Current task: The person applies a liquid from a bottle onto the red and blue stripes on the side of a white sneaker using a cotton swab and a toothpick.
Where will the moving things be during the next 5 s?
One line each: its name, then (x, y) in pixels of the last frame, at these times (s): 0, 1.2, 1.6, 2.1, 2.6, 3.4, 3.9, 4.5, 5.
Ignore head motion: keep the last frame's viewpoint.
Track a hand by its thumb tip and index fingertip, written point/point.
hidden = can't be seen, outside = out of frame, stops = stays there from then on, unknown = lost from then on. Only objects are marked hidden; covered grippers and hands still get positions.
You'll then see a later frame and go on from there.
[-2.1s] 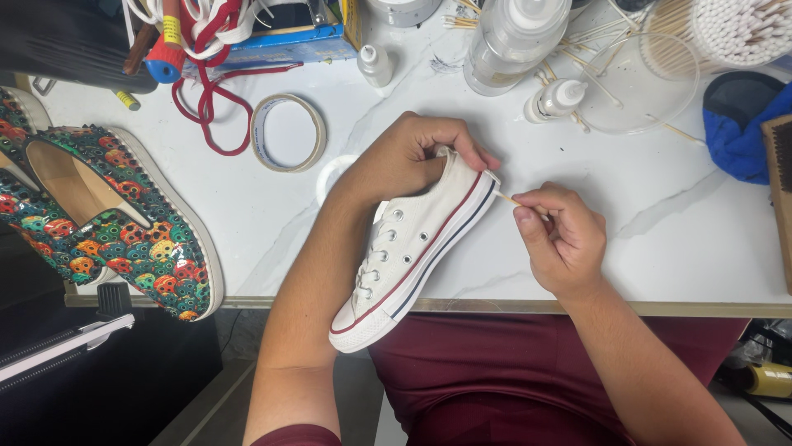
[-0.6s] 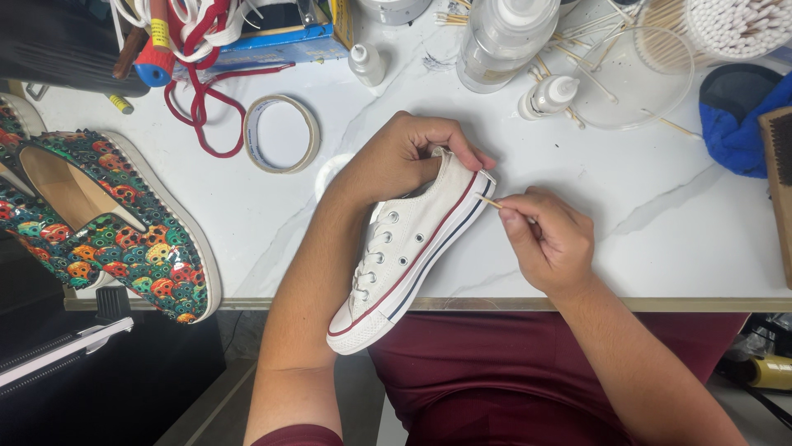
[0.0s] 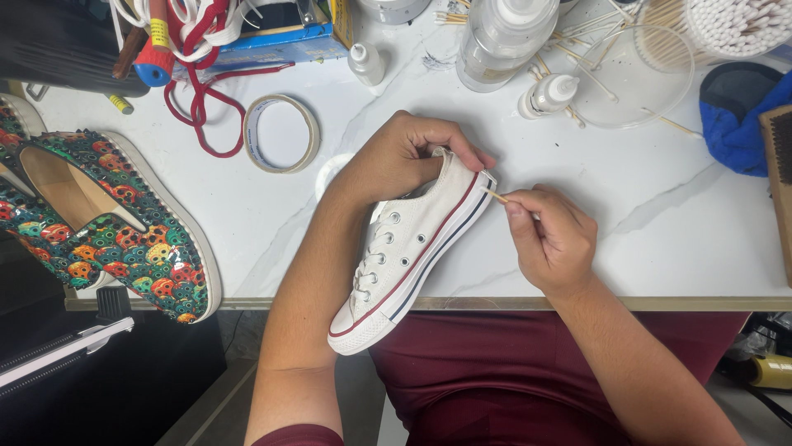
wooden cotton swab: (509, 202) (509, 203) (506, 193) (506, 194) (493, 221) (493, 221) (490, 223) (495, 218) (489, 225)
right hand: (510, 198)/(508, 199) (507, 198)/(507, 198) (515, 194)/(510, 191) (513, 194)/(508, 190) (494, 218)/(491, 214) (490, 219)/(487, 215) (489, 222)/(488, 218) (493, 211)/(491, 210) (490, 219)/(490, 219)

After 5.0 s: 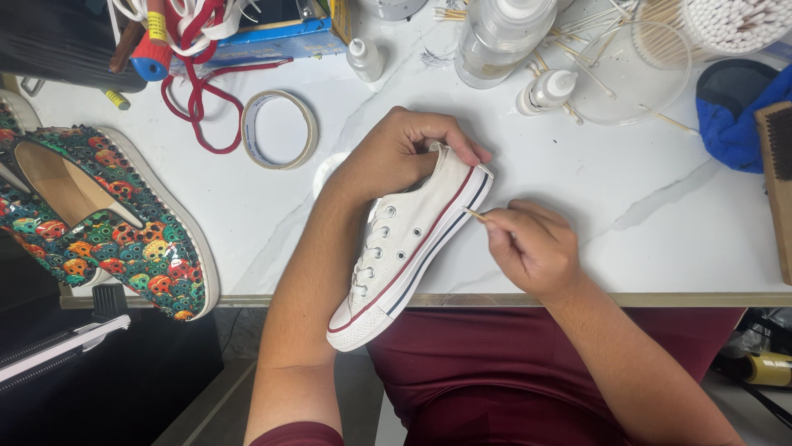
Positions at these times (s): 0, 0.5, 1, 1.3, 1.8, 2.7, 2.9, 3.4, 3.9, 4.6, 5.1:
white canvas sneaker: (410, 243) (408, 243) (410, 243) (409, 245) (411, 244) (411, 245) (411, 245) (411, 245) (416, 233) (437, 252) (437, 252)
wooden cotton swab: (488, 222) (488, 222) (508, 200) (508, 202) (502, 198) (500, 200) (494, 214) (482, 232) (528, 215) (511, 177) (485, 163)
left hand: (454, 162)/(473, 161) (456, 162)/(473, 161) (457, 163)/(474, 162) (456, 163)/(472, 162) (460, 166)/(475, 163) (455, 164)/(472, 163) (452, 161)/(472, 162) (456, 161)/(471, 162) (452, 147)/(463, 141) (452, 199)/(463, 140) (477, 176)/(474, 162)
right hand: (489, 216)/(488, 216) (487, 217)/(486, 218) (504, 198)/(504, 190) (512, 204)/(509, 194) (499, 196)/(499, 194) (495, 195)/(497, 194) (491, 204)/(494, 203) (476, 224)/(477, 219) (529, 216)/(530, 209) (519, 186)/(523, 174) (502, 166)/(534, 151)

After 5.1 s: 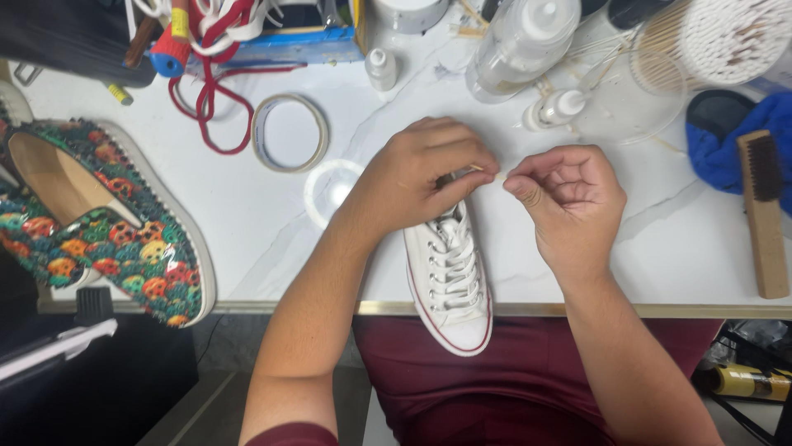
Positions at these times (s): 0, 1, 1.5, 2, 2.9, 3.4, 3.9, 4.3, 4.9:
white canvas sneaker: (447, 258) (447, 258) (447, 258) (447, 258) (447, 258) (447, 258) (446, 256) (418, 243) (421, 241)
wooden cotton swab: (495, 172) (484, 148) (484, 148) (483, 149) (485, 141) (512, 170) (523, 226) (497, 222) (496, 212)
small clear dropper bottle with label: (552, 110) (568, 183) (567, 183) (566, 182) (550, 118) stops
left hand: (489, 185)/(487, 171) (485, 157)/(470, 153) (486, 159)/(471, 155) (486, 159)/(470, 155) (472, 142)/(470, 131) (485, 162)/(478, 137) (433, 164)/(443, 152) (455, 160)/(483, 162) (472, 166)/(490, 157)
right hand: (510, 176)/(540, 163) (550, 193)/(569, 159) (551, 195)/(569, 161) (549, 193)/(566, 160) (524, 127)/(560, 92) (504, 182)/(515, 163) (515, 227)/(519, 218) (495, 226)/(498, 217) (491, 211)/(497, 204)

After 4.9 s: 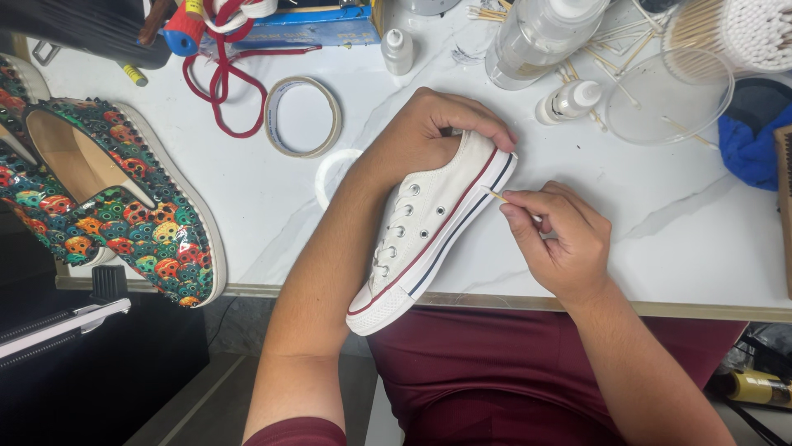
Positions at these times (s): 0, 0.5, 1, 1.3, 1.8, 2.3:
wooden cotton swab: (510, 202) (489, 224) (494, 215) (482, 228) (485, 226) (497, 217)
right hand: (505, 201)/(511, 194) (482, 222)/(485, 215) (489, 211)/(487, 202) (479, 225)/(478, 217) (483, 225)/(482, 217) (491, 216)/(494, 212)

